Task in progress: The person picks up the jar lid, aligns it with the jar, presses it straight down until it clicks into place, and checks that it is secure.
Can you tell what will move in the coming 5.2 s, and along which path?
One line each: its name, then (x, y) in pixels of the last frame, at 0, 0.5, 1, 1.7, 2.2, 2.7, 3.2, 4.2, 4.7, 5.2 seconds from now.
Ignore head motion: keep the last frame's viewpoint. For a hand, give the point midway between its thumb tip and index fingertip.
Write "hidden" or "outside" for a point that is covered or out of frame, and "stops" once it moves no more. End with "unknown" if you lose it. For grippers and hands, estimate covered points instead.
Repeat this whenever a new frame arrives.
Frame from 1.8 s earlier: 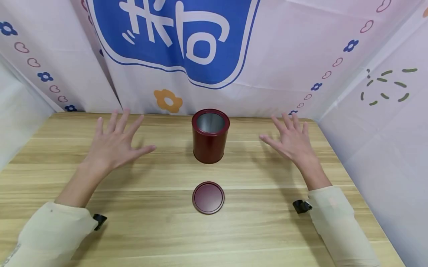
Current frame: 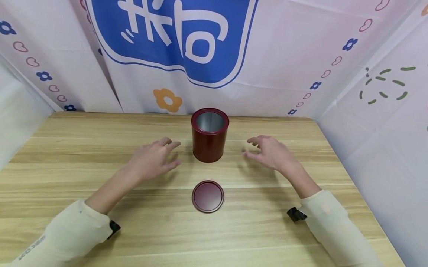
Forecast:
left hand: (175, 153) (180, 161) (181, 167) (187, 178) (190, 179) (191, 179) (191, 180) (190, 179) stops
right hand: (240, 148) (236, 155) (225, 165) (219, 177) (218, 179) (217, 179) (216, 180) (217, 179) stops

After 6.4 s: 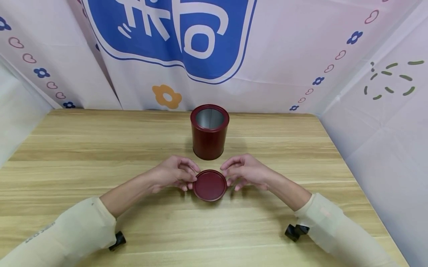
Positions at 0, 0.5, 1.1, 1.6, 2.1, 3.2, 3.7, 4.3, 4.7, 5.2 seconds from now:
round dark red jar lid: (210, 185) (210, 184) (211, 183) (211, 177) (212, 172) (213, 167) (213, 165) (213, 159) (213, 157) (213, 155)
left hand: (192, 176) (193, 176) (194, 174) (194, 169) (194, 164) (193, 158) (193, 157) (194, 150) (195, 149) (196, 146)
right hand: (218, 171) (217, 173) (217, 172) (217, 167) (218, 162) (218, 158) (218, 156) (218, 150) stops

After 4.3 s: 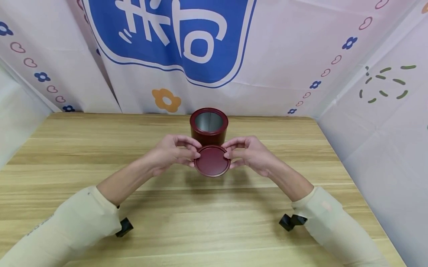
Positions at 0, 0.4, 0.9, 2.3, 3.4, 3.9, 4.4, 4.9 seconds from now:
round dark red jar lid: (212, 161) (212, 160) (212, 157) (213, 146) (212, 135) (211, 131) (211, 126) (210, 123)
left hand: (193, 152) (194, 151) (195, 148) (196, 137) (195, 126) (195, 122) (194, 119) (194, 116)
right hand: (217, 152) (217, 151) (217, 149) (219, 138) (217, 128) (217, 123) (216, 119) (215, 116)

